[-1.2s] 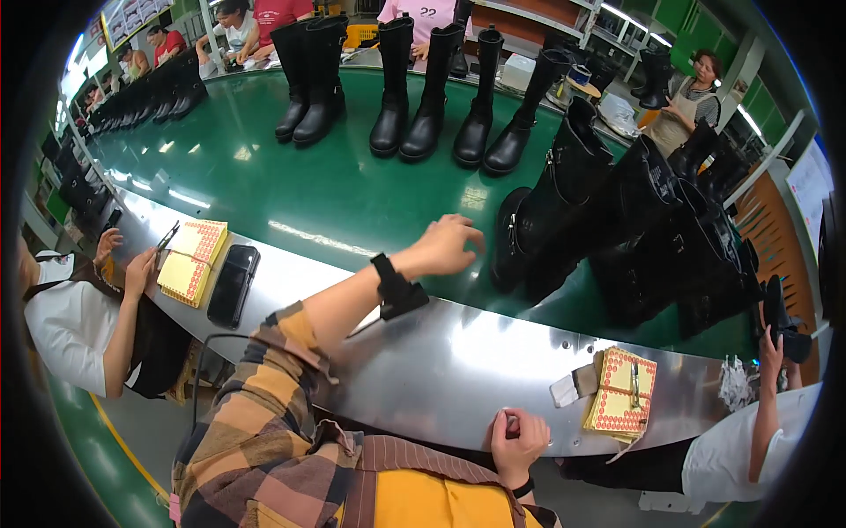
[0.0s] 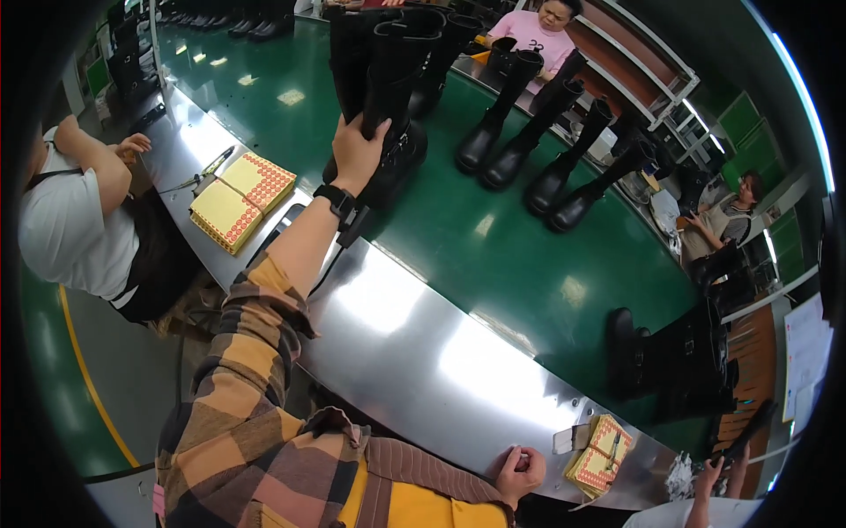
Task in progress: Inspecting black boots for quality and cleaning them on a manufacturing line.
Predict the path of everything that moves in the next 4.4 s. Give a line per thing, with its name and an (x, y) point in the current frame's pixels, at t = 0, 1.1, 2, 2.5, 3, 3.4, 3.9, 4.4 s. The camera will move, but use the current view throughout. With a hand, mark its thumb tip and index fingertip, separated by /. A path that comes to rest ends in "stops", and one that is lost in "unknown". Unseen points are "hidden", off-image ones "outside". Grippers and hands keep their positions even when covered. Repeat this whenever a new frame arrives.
black quilted boot with buckles: (496, 115) (496, 115) (467, 142) (599, 348) (582, 339) (567, 309) (582, 310) (576, 310)
small metal thread snips: (613, 450) (613, 450) (613, 450) (613, 450) (618, 447) (621, 444) (564, 376) (534, 328)
left hand: (388, 126)/(373, 119) (470, 180)/(462, 155) (469, 224)/(444, 202) (516, 394)/(505, 341) (523, 337)/(545, 366) (506, 320)/(535, 345) (504, 316)/(519, 314) (503, 315)/(499, 295)
right hand: (518, 449)/(521, 453) (519, 453)/(522, 457) (519, 447)/(522, 452) (560, 391)/(564, 364) (607, 430)/(611, 425) (617, 458)/(627, 455) (575, 387)/(574, 388) (535, 339)/(550, 353)

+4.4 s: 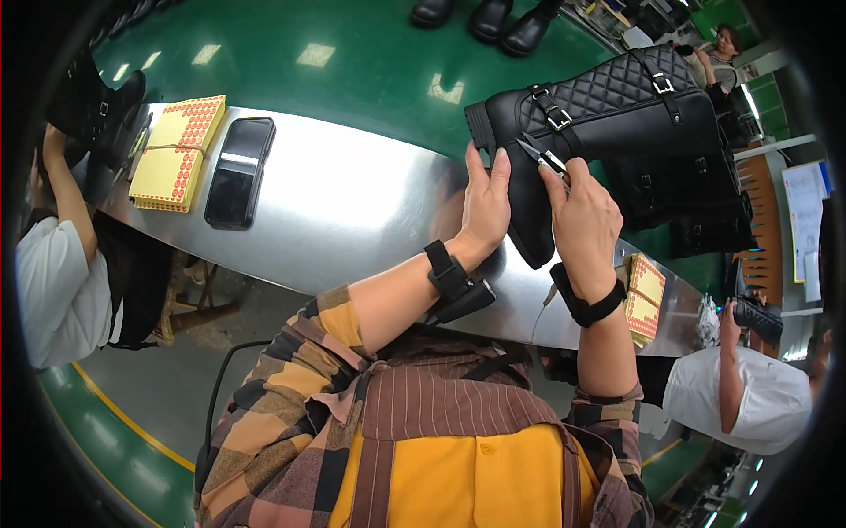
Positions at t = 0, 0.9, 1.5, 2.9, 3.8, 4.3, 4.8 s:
black quilted boot with buckles: (588, 129) (554, 118) (580, 126) (578, 112) (576, 140) outside outside
small metal thread snips: (545, 157) (622, 214) (554, 161) hidden (646, 288) stops
left hand: (500, 151)/(487, 133) (499, 146)/(537, 153) (501, 145)/(499, 147) (505, 136)/(519, 142) (527, 266)/(514, 192) (402, 74)/(358, 54) (371, 5)/outside
right hand: (547, 172)/(570, 187) (622, 231)/(626, 246) (553, 166)/(578, 182) (683, 261)/(690, 271) (551, 248)/(528, 231) (543, 303)/(540, 305) (532, 315)/(540, 324)

